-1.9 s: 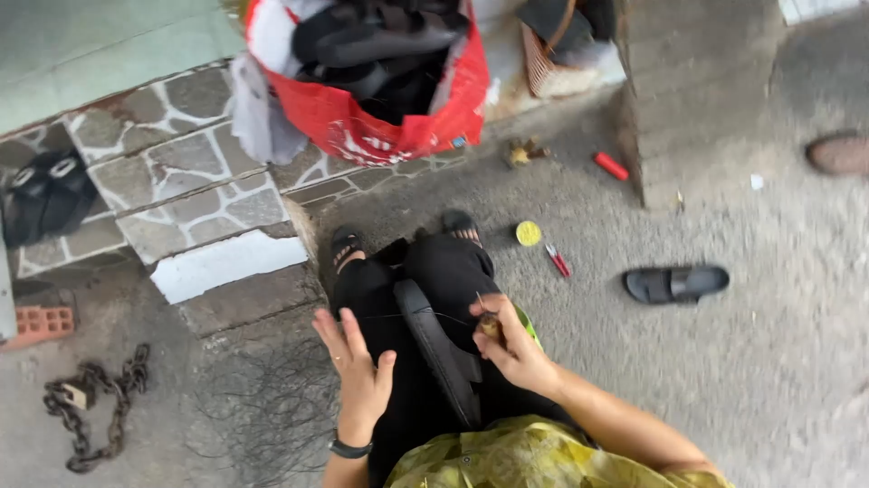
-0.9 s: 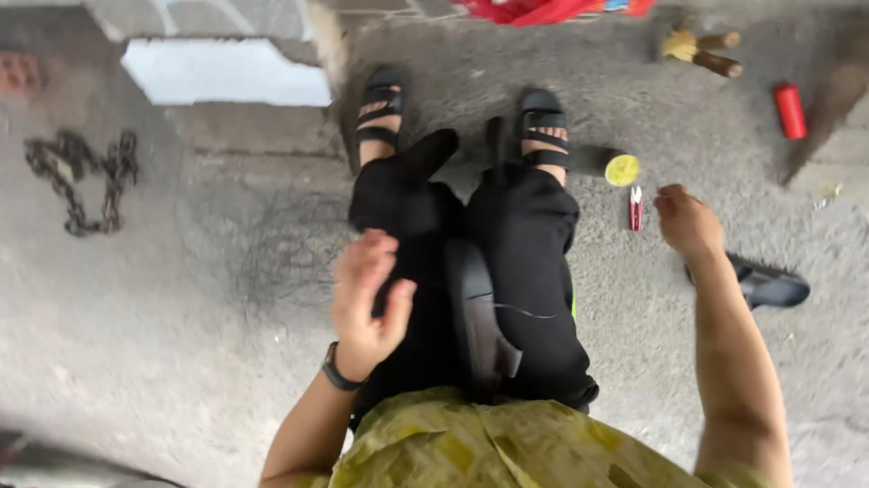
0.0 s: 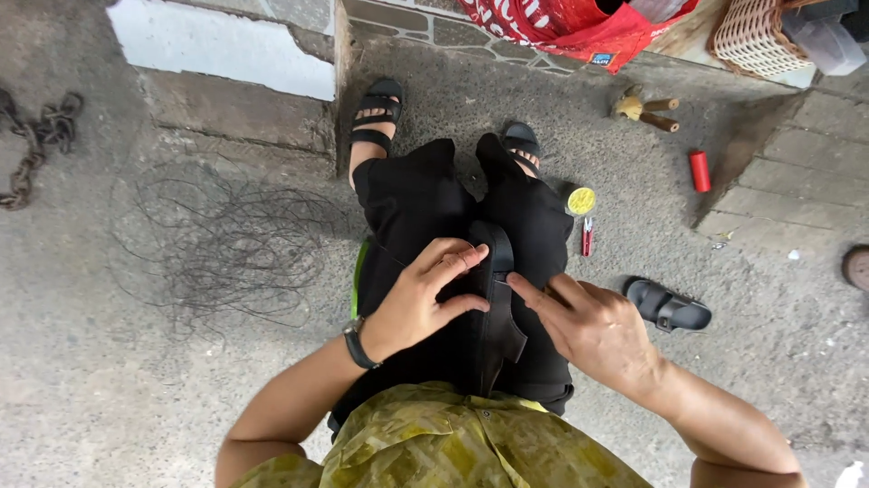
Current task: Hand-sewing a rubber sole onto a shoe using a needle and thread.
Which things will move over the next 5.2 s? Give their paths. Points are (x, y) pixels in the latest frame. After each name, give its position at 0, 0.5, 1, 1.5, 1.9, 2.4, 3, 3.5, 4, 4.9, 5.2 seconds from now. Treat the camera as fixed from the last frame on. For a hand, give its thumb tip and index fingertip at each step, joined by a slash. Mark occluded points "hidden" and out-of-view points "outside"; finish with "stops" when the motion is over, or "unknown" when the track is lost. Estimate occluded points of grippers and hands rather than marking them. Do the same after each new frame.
wooden-handled sewing awl: (513, 283) (509, 277) (522, 293) (536, 311) (534, 290) (536, 329) hidden hidden hidden hidden hidden
red thread snips: (587, 236) (587, 236) (587, 236) (587, 236) (587, 236) (587, 236) (587, 236) (588, 231) (580, 247) (520, 278) (529, 282)
strand of black sewing thread: hidden hidden hidden (402, 284) (399, 282) (452, 262) (503, 287) hidden hidden (420, 258) hidden
left hand: (489, 302)/(485, 248) (472, 302)/(452, 292) (480, 289)/(472, 284) (486, 304)/(487, 266) (491, 306)/(491, 270) (399, 262)/(435, 276) (438, 264)/(432, 257) (543, 276)/(541, 265) (522, 268)/(518, 266) (518, 284)/(509, 286) (486, 256)/(447, 262)
right hand: (539, 300)/(508, 280) (517, 289)/(516, 273) (557, 302)/(516, 275) (512, 301)/(509, 301) (519, 282)/(516, 256) (519, 324)/(515, 318) (544, 293)/(539, 281) (572, 244)/(589, 243) (573, 247)/(580, 250) (514, 286)/(523, 263) (529, 292)/(535, 267)

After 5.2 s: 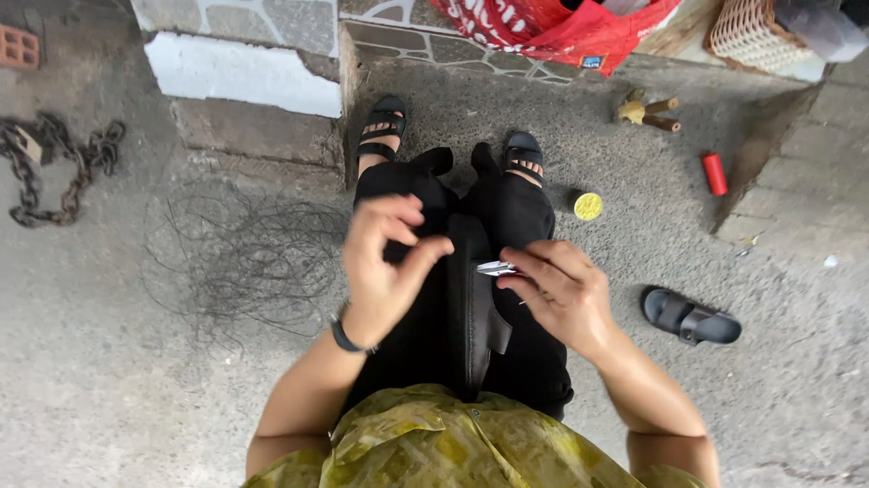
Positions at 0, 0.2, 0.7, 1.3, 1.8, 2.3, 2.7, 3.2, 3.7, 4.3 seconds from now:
black rubber-soled sandal with grey-brown strap: (475, 306) (475, 306) (475, 306) (471, 299) (489, 304) (447, 299) (443, 283) (464, 258) (464, 257) (452, 264)
wooden-handled sewing awl: hidden (497, 298) hidden hidden hidden (512, 347) (480, 325) (489, 352) (468, 359) (456, 365)
red thread snips: (500, 268) (478, 265) (439, 275) (553, 259) (557, 280) stops
left hand: (450, 239)/(411, 245) (428, 255)/(420, 231) (397, 277)/(399, 280) (472, 217)/(454, 208) (513, 340)/(477, 196) (419, 375)/(449, 414) (440, 408)/(415, 313) (456, 374)/(443, 311) (459, 371)/(445, 311) (440, 382)/(414, 318)
right hand: (501, 279)/(504, 253) (492, 269)/(489, 246) (468, 258)/(474, 271) (545, 259)/(555, 258) (594, 260)/(596, 257) (482, 334)/(480, 304) (456, 317)/(468, 270) (490, 376)/(487, 344) (490, 374)/(465, 352) (458, 388)/(455, 351)

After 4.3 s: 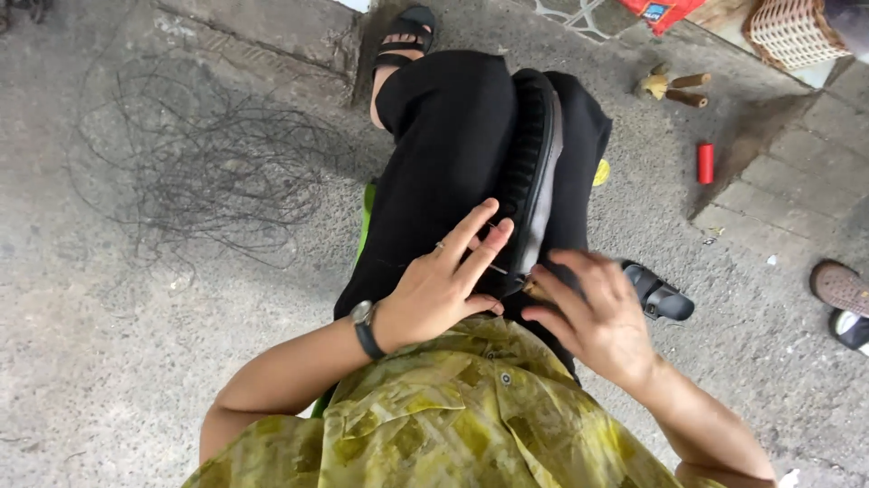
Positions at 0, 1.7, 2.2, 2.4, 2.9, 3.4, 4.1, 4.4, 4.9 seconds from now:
wooden-handled sewing awl: (530, 287) hidden hidden hidden (578, 273) (544, 275) (533, 276) (536, 280) (526, 276)
strand of black sewing thread: (387, 264) hidden (651, 250) (532, 283) hidden hidden hidden hidden hidden
left hand: (504, 305)/(513, 222) (508, 290)/(511, 271) (504, 294)/(506, 278) (506, 296)/(507, 263) (528, 295)/(532, 228) (523, 295)/(530, 226) (515, 294)/(516, 240) (509, 292)/(519, 232) (505, 307)/(513, 304)
right hand: (526, 312)/(534, 271) (825, 256)/(838, 215) outside (695, 272)/(692, 269) (577, 295)/(571, 271) (570, 286)/(537, 264) (532, 293)/(528, 267) (545, 291)/(529, 270) (529, 288)/(528, 268)

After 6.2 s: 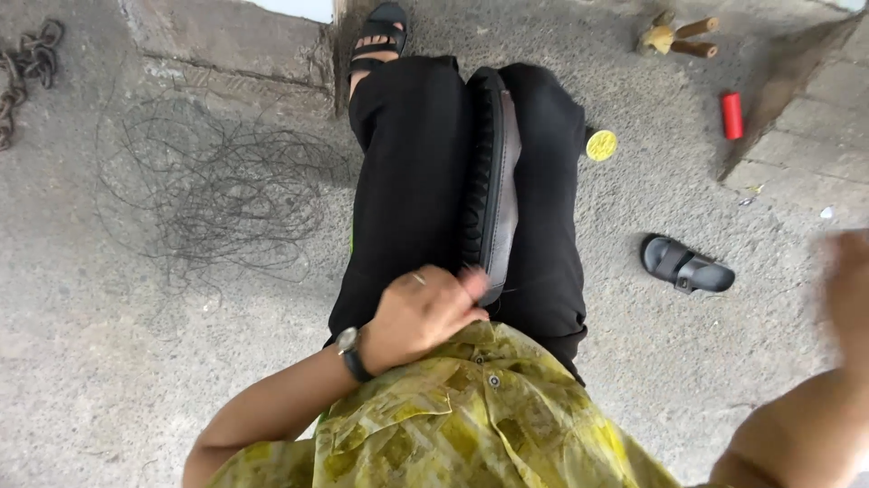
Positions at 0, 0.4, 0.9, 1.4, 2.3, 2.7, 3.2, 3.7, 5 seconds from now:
black rubber-soled sandal with grey-brown strap: (489, 187) (494, 191) (494, 191) (495, 185) (496, 233) stops
wooden-handled sewing awl: hidden (533, 340) (509, 292) (506, 285) (503, 330) (519, 336) (507, 326) (489, 316) (558, 341)
strand of black sewing thread: hidden (561, 281) (444, 248) (557, 260) (553, 304) (371, 300) (372, 297) (368, 297) (543, 296)
left hand: (488, 314)/(471, 290) (468, 273)/(489, 290) (417, 179)/(407, 162) (485, 315)/(485, 215) (466, 321)/(472, 312) (458, 318)/(458, 292) (467, 322)/(466, 292) (465, 321)/(460, 289) (469, 338)/(449, 343)
right hand: (842, 248)/(809, 253) (537, 308)/(517, 294) (524, 302)/(503, 270) (541, 296)/(501, 274) (497, 338)/(501, 315) (554, 344)/(524, 325) (535, 338)/(504, 322) (506, 329)/(492, 312) (593, 358)/(580, 337)

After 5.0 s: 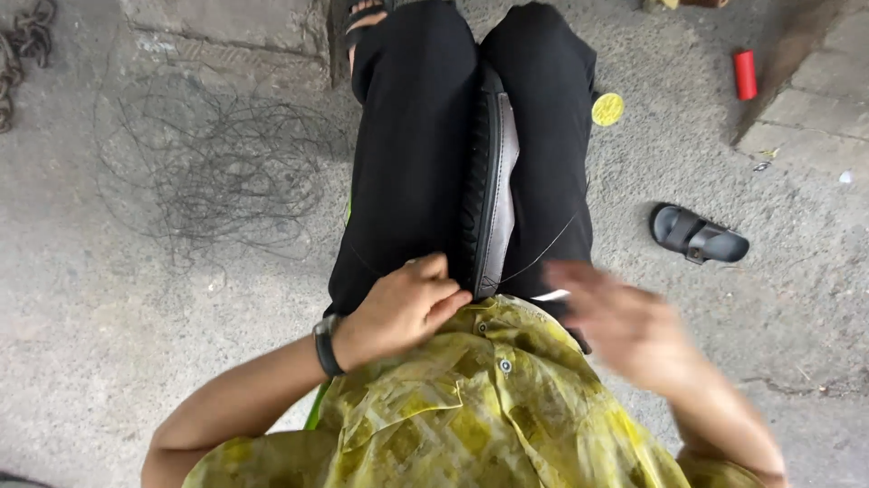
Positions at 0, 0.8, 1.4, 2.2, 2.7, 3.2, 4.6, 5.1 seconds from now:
wooden-handled sewing awl: (554, 296) (498, 272) (488, 279) (499, 292) hidden hidden (499, 279) (495, 278)
strand of black sewing thread: (540, 255) (562, 252) (562, 252) (569, 271) (372, 271) hidden hidden hidden
left hand: (464, 297)/(444, 304) (474, 291)/(480, 196) (481, 305)/(483, 224) (456, 303)/(468, 292) (485, 299)/(502, 291) (483, 318)/(473, 287) (479, 298)/(482, 209) (455, 289)/(466, 282)
right hand: (590, 311)/(576, 290) (532, 283)/(499, 265) (503, 295)/(489, 278) (498, 305)/(498, 284) (542, 312)/(514, 301) (740, 281)/(716, 267) (526, 291)/(503, 272) (495, 293)/(495, 272)

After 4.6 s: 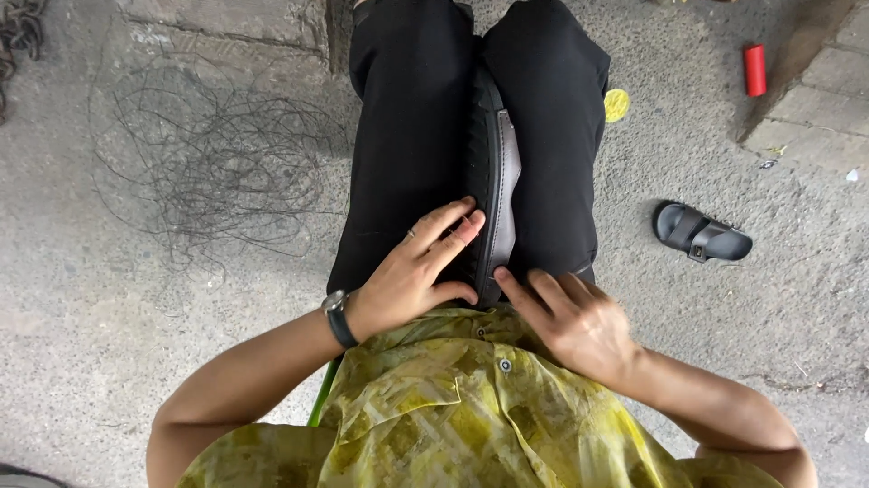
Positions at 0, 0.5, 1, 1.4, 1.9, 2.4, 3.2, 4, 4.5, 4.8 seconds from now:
wooden-handled sewing awl: (502, 283) (498, 283) (508, 292) (503, 283) (495, 284) (503, 289) (499, 286) (527, 293) (529, 316) (531, 330)
strand of black sewing thread: hidden hidden hidden (358, 261) (357, 266) (352, 267) (343, 269) (377, 278) (643, 269) hidden
left hand: (482, 303)/(486, 213) (457, 294)/(469, 289) (463, 283)/(461, 260) (463, 283)/(459, 262) (467, 290)/(455, 260) (430, 274)/(449, 244) (458, 296)/(463, 284) (501, 316)/(503, 306) (482, 315)/(469, 299) (469, 290)/(479, 305)
right hand: (530, 296)/(506, 276) (498, 298)/(498, 277) (556, 304)/(518, 281) (537, 303)/(504, 281) (506, 298)/(501, 279) (541, 297)/(504, 280) (502, 299)/(501, 282) (545, 308)/(530, 296) (792, 352)/(803, 317) (534, 313)/(514, 298)

